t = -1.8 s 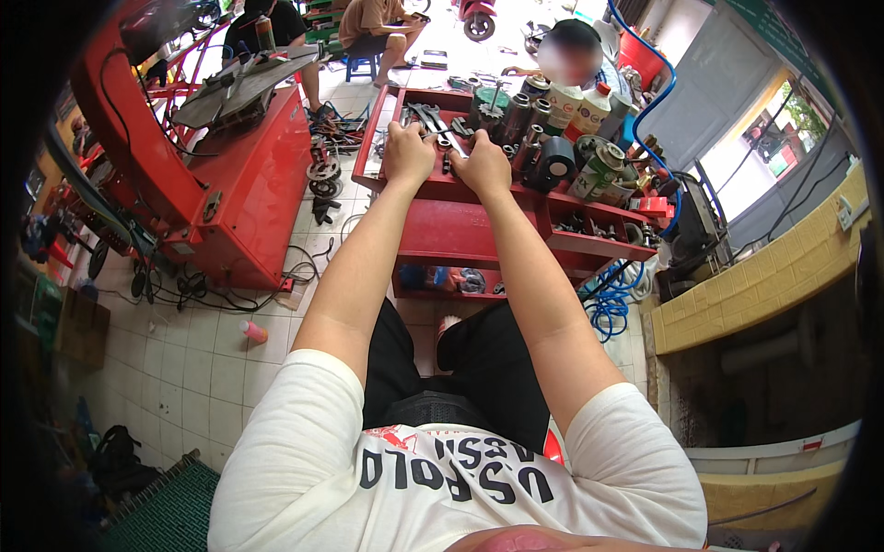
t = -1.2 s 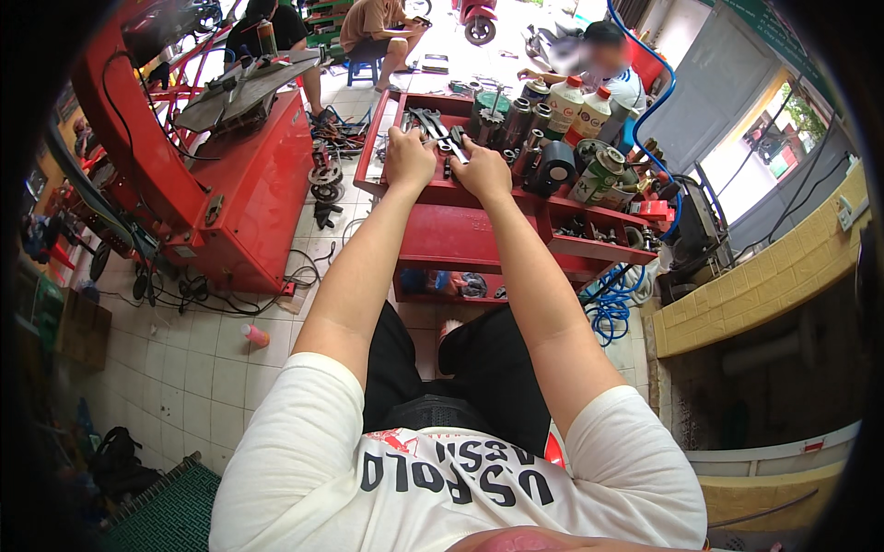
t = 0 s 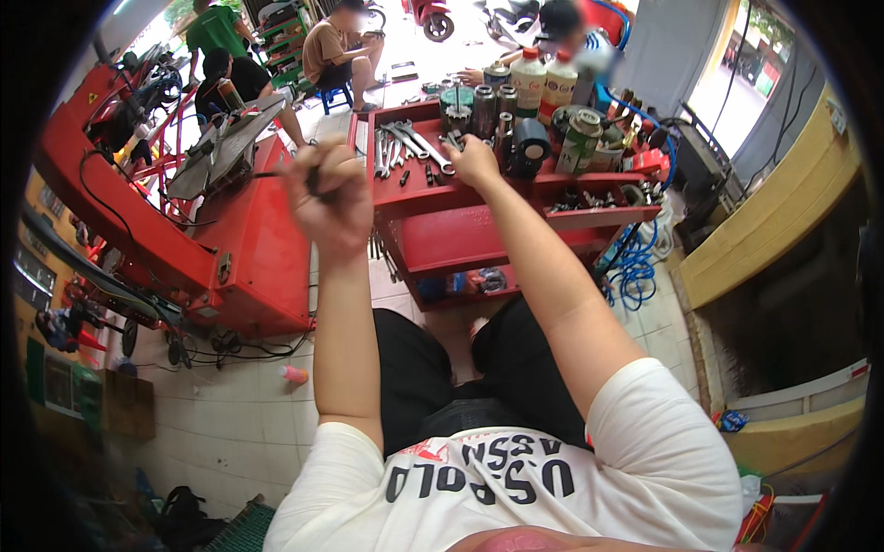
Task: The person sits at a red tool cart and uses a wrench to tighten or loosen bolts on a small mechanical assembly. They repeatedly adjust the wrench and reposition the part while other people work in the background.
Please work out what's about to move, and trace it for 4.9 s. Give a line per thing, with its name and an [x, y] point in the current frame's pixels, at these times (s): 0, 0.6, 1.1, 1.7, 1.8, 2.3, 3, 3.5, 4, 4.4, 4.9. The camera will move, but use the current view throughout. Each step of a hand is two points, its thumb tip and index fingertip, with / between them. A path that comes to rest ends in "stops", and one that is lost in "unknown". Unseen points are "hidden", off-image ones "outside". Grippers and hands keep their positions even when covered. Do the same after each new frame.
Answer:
dark metal T-handle tool: [307, 178] hidden hidden [301, 529] [350, 380] [389, 143] [424, 152] [435, 149] hidden hidden hidden
left hand: [277, 168]/[300, 170] outside outside outside/[332, 529] [343, 418]/[360, 397] [406, 148]/[396, 145] [408, 165]/[405, 154] [410, 160]/[406, 130] [407, 155]/[391, 131] [406, 154]/[395, 136] [406, 155]/[397, 140]
right hand: [443, 146]/[461, 144] [444, 143]/[461, 141] [446, 143]/[462, 141] [444, 148]/[461, 148] [436, 149]/[453, 147] [438, 160]/[453, 155] [433, 165]/[445, 146] [439, 155]/[448, 158] [466, 141]/[467, 160] [463, 150]/[464, 163] [466, 141]/[466, 161]

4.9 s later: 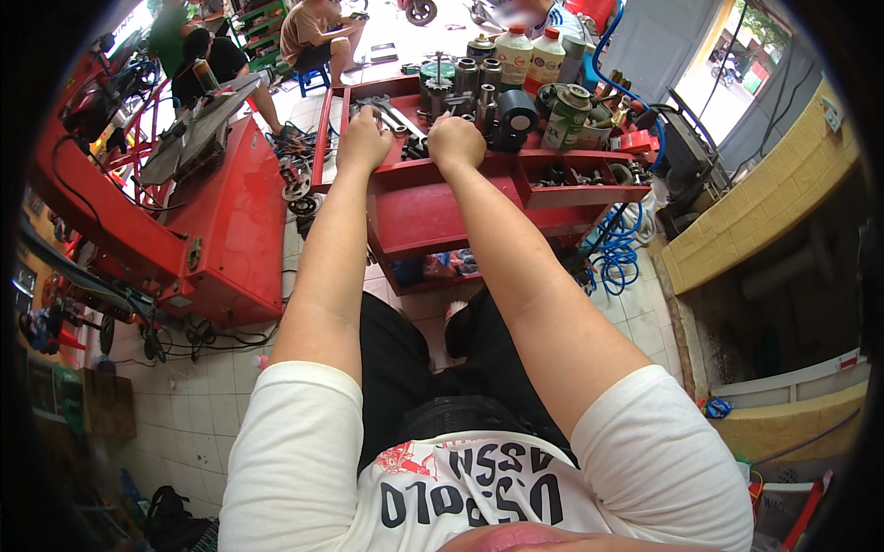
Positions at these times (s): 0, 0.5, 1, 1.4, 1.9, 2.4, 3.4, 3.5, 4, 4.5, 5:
left hand: [384, 129]/[376, 114] [385, 130]/[378, 117] [392, 132]/[385, 118] [390, 133]/[385, 119] [391, 132]/[386, 120] stops
right hand: [447, 114]/[446, 136] [466, 86]/[465, 100] [462, 92]/[461, 105] [462, 94]/[462, 107] [456, 95]/[464, 105] [444, 98]/[457, 108] unknown

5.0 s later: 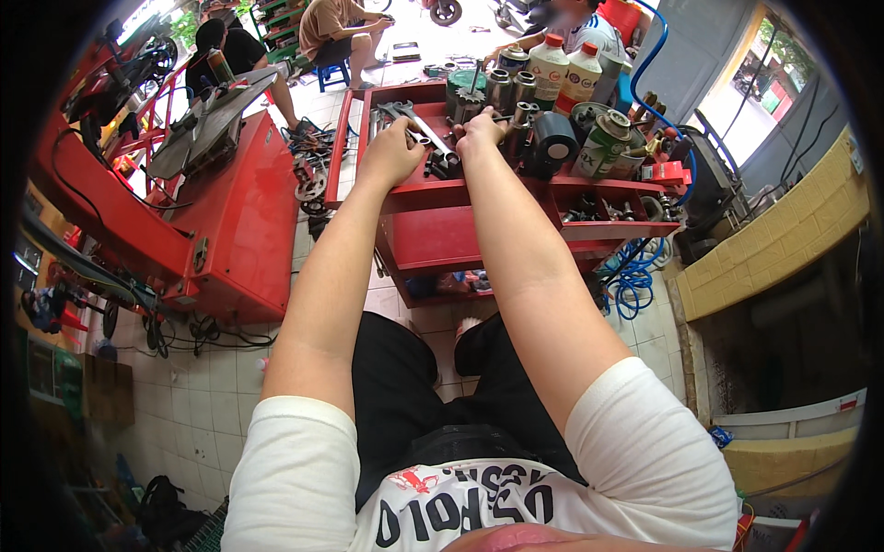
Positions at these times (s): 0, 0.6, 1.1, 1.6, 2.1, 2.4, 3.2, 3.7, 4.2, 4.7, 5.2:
dark metal T-handle tool: [497, 117] [493, 101] [485, 95] [475, 81] [459, 88] [463, 92] [457, 90] [454, 89] [463, 86] [456, 87] [439, 82]
metal puller with threaded rod: [470, 102] [470, 102] [470, 102] [470, 102] hidden hidden hidden hidden hidden [451, 95] [417, 97]
right hand: [488, 106]/[486, 111] [484, 95]/[483, 96] [477, 88]/[478, 89] [469, 89]/[468, 92] [455, 94]/[454, 100] [459, 95]/[457, 102] [455, 96]/[447, 107] [453, 93]/[443, 108] [462, 91]/[446, 106] [460, 90]/[441, 104] [443, 91]/[425, 109]

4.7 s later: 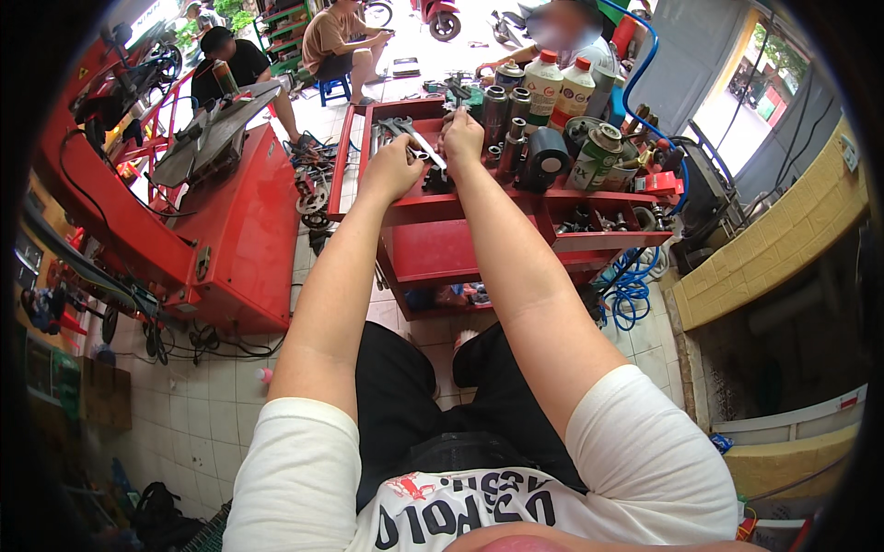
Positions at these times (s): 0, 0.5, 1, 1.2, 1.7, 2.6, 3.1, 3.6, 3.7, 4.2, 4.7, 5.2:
dark metal T-handle tool: [457, 102] [442, 97] [438, 97] [439, 99] [422, 106] [497, 114] [488, 122] [468, 112] [457, 108] [469, 116] [487, 118] [494, 109]
metal puller with threaded rod: [453, 110] [420, 112] [397, 127] stops
right hand: [461, 106]/[443, 119] [445, 106]/[428, 124] [440, 107]/[424, 128] [440, 107]/[424, 126] [423, 116]/[419, 122] [485, 106]/[486, 109] [475, 116]/[481, 121] [452, 118]/[451, 123] [447, 118]/[445, 122] [463, 112]/[468, 115] [474, 110]/[493, 115] [485, 112]/[490, 110]

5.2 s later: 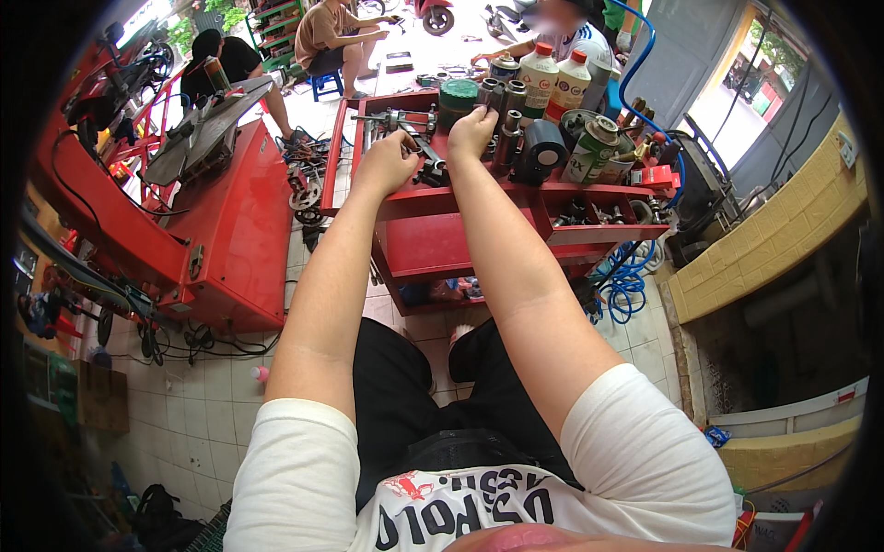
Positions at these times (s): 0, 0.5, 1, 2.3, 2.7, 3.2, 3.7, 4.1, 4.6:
dark metal T-handle tool: [489, 102] [493, 122] [486, 117] [480, 117] [472, 110] [455, 107] [474, 118] [468, 122] [487, 119]
right hand: [480, 105]/[484, 103] [481, 114]/[494, 120] [466, 115]/[492, 117] [461, 113]/[492, 115] [451, 106]/[478, 103] [441, 101]/[450, 107] [459, 115]/[465, 119] [455, 118]/[461, 122] [467, 112]/[477, 121]

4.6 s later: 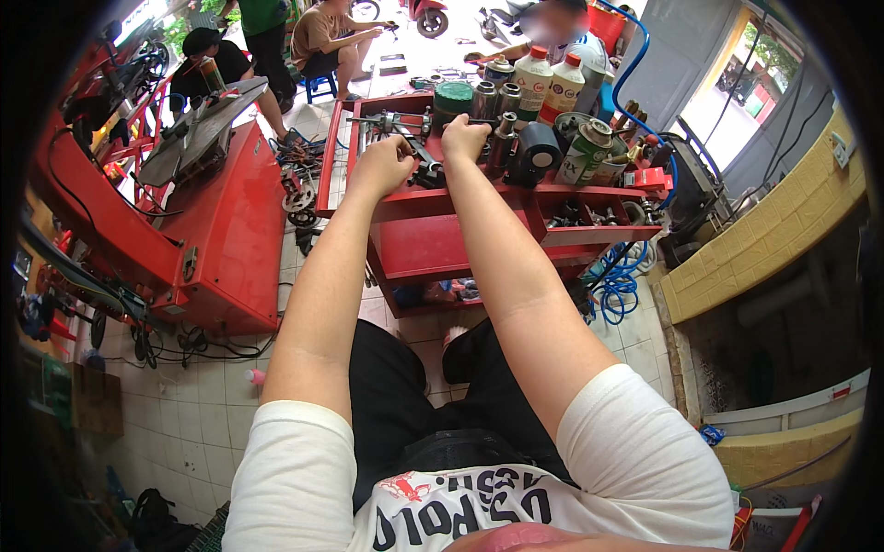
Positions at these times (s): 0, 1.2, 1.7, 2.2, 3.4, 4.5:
dark metal T-handle tool: [478, 121] [433, 111] [431, 134] [413, 144] [408, 138] [406, 133]
left hand: [406, 160]/[404, 156] [405, 160]/[402, 156] [406, 160]/[402, 156] [407, 159]/[401, 152] [411, 159]/[393, 130] [396, 155]/[385, 129]
right hand: [458, 115]/[468, 123] [419, 117]/[433, 110] [420, 119]/[424, 112] [407, 127]/[415, 118] [412, 131]/[425, 123] [416, 131]/[425, 116]

